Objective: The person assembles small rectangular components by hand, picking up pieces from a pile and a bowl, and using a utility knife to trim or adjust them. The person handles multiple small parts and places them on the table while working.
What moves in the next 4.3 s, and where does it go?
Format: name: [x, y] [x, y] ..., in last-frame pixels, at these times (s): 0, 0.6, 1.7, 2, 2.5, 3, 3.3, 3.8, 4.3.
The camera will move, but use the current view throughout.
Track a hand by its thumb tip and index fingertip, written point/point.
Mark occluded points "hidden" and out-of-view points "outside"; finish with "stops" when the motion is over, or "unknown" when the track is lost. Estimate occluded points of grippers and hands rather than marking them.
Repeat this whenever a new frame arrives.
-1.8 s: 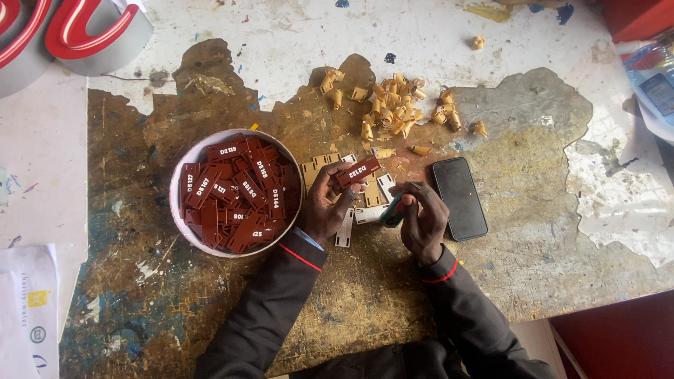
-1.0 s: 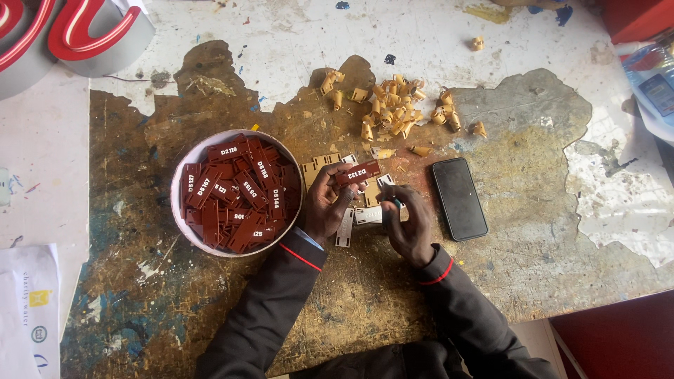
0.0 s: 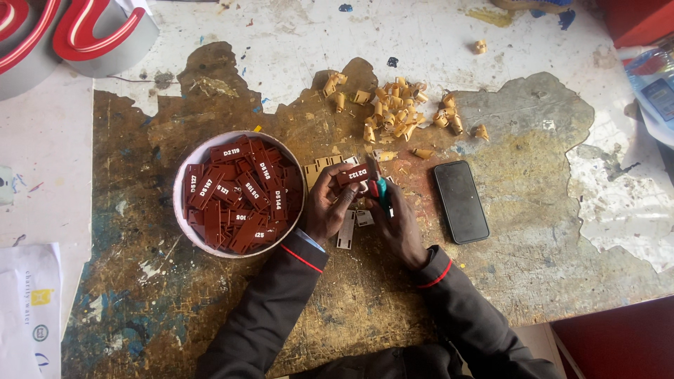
dark red tag marked D2 122: [356, 174] [358, 180] [351, 180] [350, 172] [358, 182] [364, 191] [363, 192] [356, 200] [373, 186]
teal and red utility knife: [380, 187] [379, 190] [378, 188] [382, 184] [388, 183] [393, 181] [390, 182] [389, 183] [404, 179]
left hand: [356, 183]/[350, 164] [349, 179]/[356, 181] [356, 181]/[359, 175] [350, 181]/[348, 165] [347, 183]/[352, 175] [350, 183]/[360, 182] [348, 185]/[359, 187] [341, 179]/[355, 200] [359, 188]/[359, 174]
right hand: [369, 203]/[378, 180] [375, 201]/[378, 184] [375, 203]/[378, 186] [379, 198]/[380, 181] [383, 196]/[386, 181] [375, 200]/[392, 178] [373, 201]/[389, 179] [372, 203]/[388, 181] [389, 191]/[404, 174]

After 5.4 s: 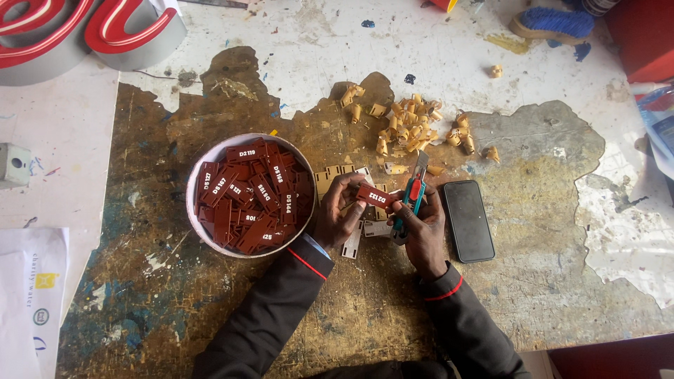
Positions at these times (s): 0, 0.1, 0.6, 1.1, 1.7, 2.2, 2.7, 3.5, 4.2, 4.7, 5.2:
left hand: [364, 201]/[364, 177] [362, 200]/[362, 176] [364, 197]/[364, 180] [365, 194]/[364, 195] [369, 202]/[369, 180] [370, 198]/[370, 178] [368, 197]/[370, 173] [360, 187]/[363, 180] [379, 206]/[385, 193] [354, 190]/[365, 195] [363, 191]/[365, 199]
right hand: [395, 203]/[412, 185] [396, 203]/[413, 185] [401, 200]/[417, 184] [396, 203]/[414, 184] [398, 202]/[421, 183] [404, 200]/[425, 184] [398, 203]/[421, 185] [395, 207]/[415, 187] [401, 203]/[417, 186] [406, 200]/[422, 184] [410, 197]/[425, 182]

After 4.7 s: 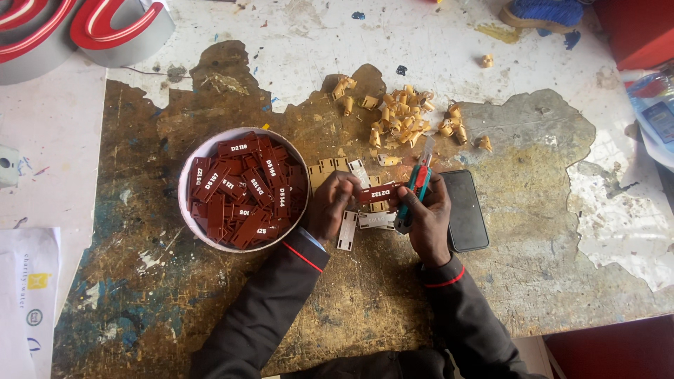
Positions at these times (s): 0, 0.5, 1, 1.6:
dark red tag marked D2 122: [379, 193] [381, 188] [366, 158] [278, 150]
teal and red utility knife: [416, 184] [419, 182] [406, 164] [426, 172]
left hand: [348, 180]/[359, 186] [357, 181]/[360, 190] [364, 188]/[367, 189] [360, 189]/[355, 168]
right hand: [400, 189]/[416, 173] [404, 186]/[418, 171] [387, 171]/[400, 153] [415, 175]/[423, 162]

